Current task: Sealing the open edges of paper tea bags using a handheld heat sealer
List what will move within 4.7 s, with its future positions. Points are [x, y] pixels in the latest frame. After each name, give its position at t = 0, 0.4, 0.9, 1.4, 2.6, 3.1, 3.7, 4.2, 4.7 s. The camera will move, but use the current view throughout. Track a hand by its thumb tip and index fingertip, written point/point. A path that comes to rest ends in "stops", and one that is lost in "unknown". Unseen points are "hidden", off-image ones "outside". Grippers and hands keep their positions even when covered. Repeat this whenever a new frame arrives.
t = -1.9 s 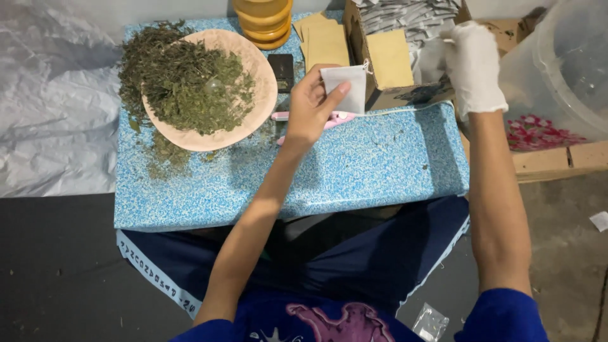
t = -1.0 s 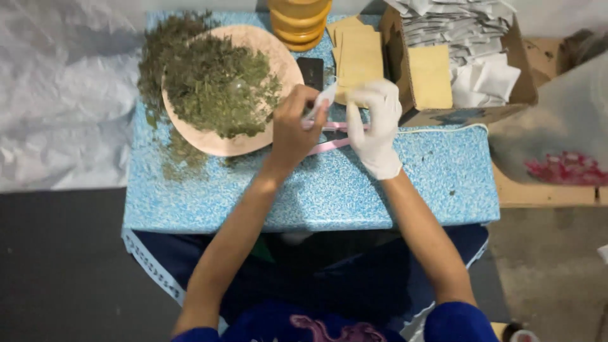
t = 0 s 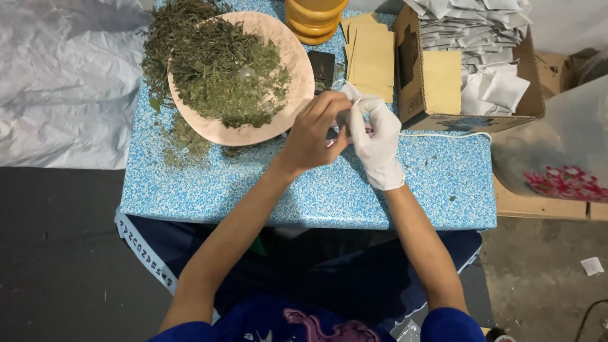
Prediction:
white paper tea bag with string: [349, 97] [345, 112] [350, 95] [345, 93] [360, 87] [366, 88] [364, 87] [358, 87] [352, 90]
left hand: [342, 124]/[354, 105] [335, 108]/[332, 74] [363, 141]/[368, 132] [362, 138]/[360, 133] [366, 151]/[364, 149] [362, 152]/[362, 152] [359, 150]/[358, 147] [360, 146]/[360, 137] [354, 141]/[360, 134]
right hand: [356, 106]/[354, 120] [359, 112]/[355, 125] [358, 102]/[358, 107] [351, 102]/[352, 104] [371, 94]/[367, 98] [376, 91]/[371, 96] [371, 96]/[369, 91] [366, 98]/[365, 94] [360, 100]/[359, 97]

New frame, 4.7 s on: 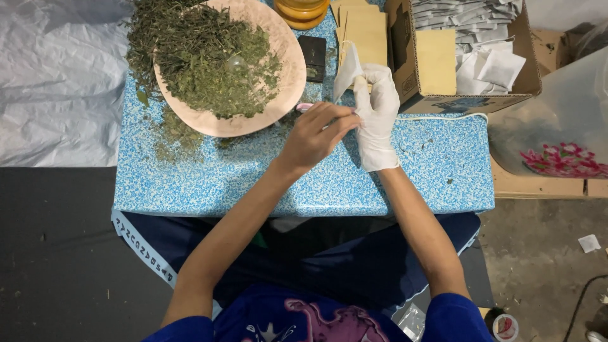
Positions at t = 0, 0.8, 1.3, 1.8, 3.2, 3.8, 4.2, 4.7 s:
white paper tea bag with string: [348, 72] [346, 73] [347, 72] [346, 71] [346, 88] [317, 69] [317, 69] [300, 68]
pink handheld heat sealer: [334, 114] [334, 114] [334, 114] [334, 114] [334, 114] [334, 114] [339, 119] [350, 96]
left hand: [352, 125]/[358, 117] [353, 121]/[356, 114] [350, 120]/[352, 117] [353, 122]/[353, 116] [279, 70]/[285, 55] [303, 79]/[299, 76] [305, 77]/[301, 75] [289, 75]/[285, 70]
right hand: [357, 82]/[355, 78] [356, 81]/[354, 78] [358, 81]/[356, 77] [353, 83]/[351, 81] [364, 77]/[364, 87] [332, 110]/[334, 77] [333, 144]/[327, 103] [336, 118]/[341, 81]

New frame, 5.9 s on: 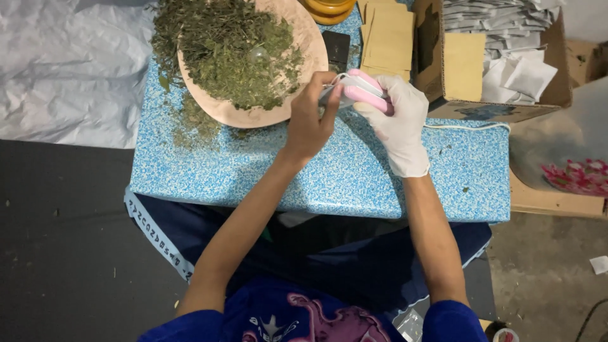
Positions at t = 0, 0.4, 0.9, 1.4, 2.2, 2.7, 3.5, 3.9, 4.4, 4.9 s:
white paper tea bag with string: [340, 93] [338, 94] [339, 95] [331, 97] [332, 106] [335, 114] [337, 117] [342, 122] [346, 124] [353, 121]
pink handheld heat sealer: [373, 95] [374, 97] [374, 98] [368, 99] [366, 101] [367, 110] [369, 111] [379, 113] [382, 116] [384, 115]
left hand: [339, 87]/[342, 82] [340, 90]/[343, 85] [340, 92]/[344, 87] [350, 101]/[344, 79] [365, 101]/[356, 96] [371, 112]/[355, 107] [370, 121]/[365, 105] [373, 122]/[370, 105] [372, 127]/[359, 113] [362, 120]/[346, 123]
right hand: [345, 107]/[367, 85] [344, 108]/[364, 89] [346, 106]/[363, 88] [343, 109]/[360, 94] [379, 95]/[374, 99] [383, 95]/[375, 107] [384, 94]/[378, 110] [416, 89]/[380, 111] [430, 82]/[391, 101] [430, 81]/[390, 99]

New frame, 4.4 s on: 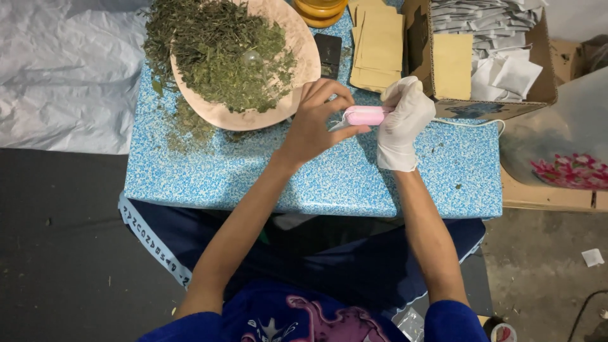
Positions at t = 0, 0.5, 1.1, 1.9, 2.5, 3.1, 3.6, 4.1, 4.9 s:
white paper tea bag with string: [341, 123] [347, 121] [351, 121] [351, 116] [349, 111] [345, 112] [329, 98] [340, 100] [354, 95]
pink handheld heat sealer: [376, 115] [378, 114] [379, 114] [386, 113] [390, 112] [392, 111] [402, 108] [402, 101] [391, 86]
left hand: [366, 127]/[354, 113] [356, 120]/[341, 123] [356, 123]/[338, 129] [360, 121]/[333, 131] [359, 118]/[333, 126] [353, 112]/[325, 122] [332, 97]/[315, 106] [342, 100]/[328, 102] [346, 83]/[345, 97]
right hand: [422, 81]/[385, 101] [422, 80]/[384, 99] [427, 83]/[394, 98] [435, 83]/[403, 101] [440, 80]/[408, 101] [443, 81]/[412, 100] [454, 83]/[421, 105] [442, 81]/[419, 97] [444, 69]/[402, 56]

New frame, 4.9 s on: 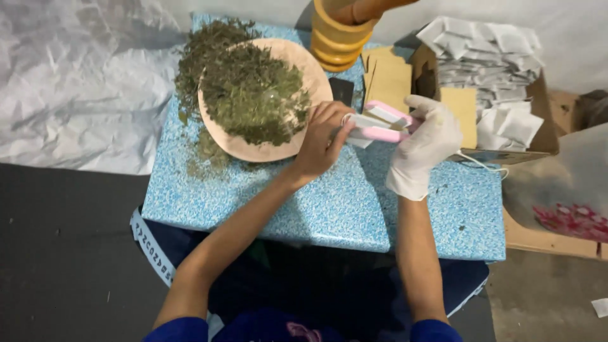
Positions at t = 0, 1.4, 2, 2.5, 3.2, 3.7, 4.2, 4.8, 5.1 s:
white paper tea bag with string: [362, 130] [363, 129] [339, 137] [338, 136] [362, 134] stops
pink handheld heat sealer: [396, 124] [387, 121] [374, 131] [371, 130] [380, 124] [379, 124] [384, 123] stops
left hand: [354, 119]/[353, 132] [355, 118]/[358, 122] [368, 140]/[360, 128] [370, 136]/[360, 128] [366, 131]/[359, 129] stops
right hand: [445, 112]/[407, 97] [414, 102]/[394, 111] [391, 107]/[377, 122] [387, 108]/[378, 121] [379, 104]/[385, 117] [392, 100]/[383, 117] [403, 101]/[390, 119] [406, 101]/[391, 119] [410, 99]/[391, 119]

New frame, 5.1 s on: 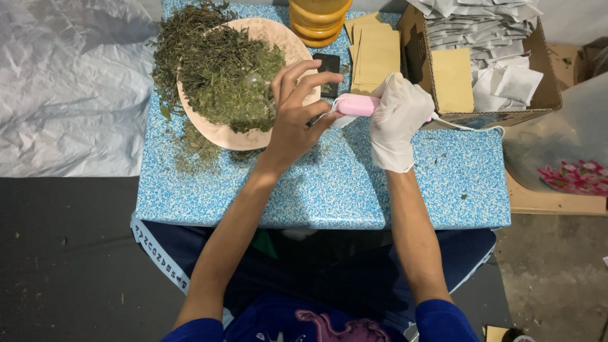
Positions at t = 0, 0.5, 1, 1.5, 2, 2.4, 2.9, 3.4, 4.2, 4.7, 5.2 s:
white paper tea bag with string: [343, 116] [340, 113] [335, 111] [334, 109] [332, 109] [331, 107] [327, 102] [324, 96] [347, 112] stops
pink handheld heat sealer: [370, 105] [371, 106] [372, 105] [377, 105] [381, 103] [384, 102] [388, 101] [394, 96] [369, 103] stops
left hand: [349, 115]/[333, 121] [347, 113]/[330, 120] [344, 111]/[327, 120] [340, 106]/[322, 118] [336, 104]/[319, 116] [334, 103]/[317, 116] [326, 94]/[315, 109] [315, 92]/[318, 84] [343, 109]/[335, 111] [345, 111]/[340, 113] [345, 112]/[344, 113]
right hand: [392, 78]/[376, 100] [393, 77]/[377, 100] [393, 78]/[379, 100] [400, 79]/[384, 98] [400, 79]/[388, 98] [411, 76]/[391, 98] [413, 79]/[397, 97] [418, 73]/[400, 90] [396, 91]/[373, 91] [396, 89]/[373, 95] [396, 91]/[371, 97]

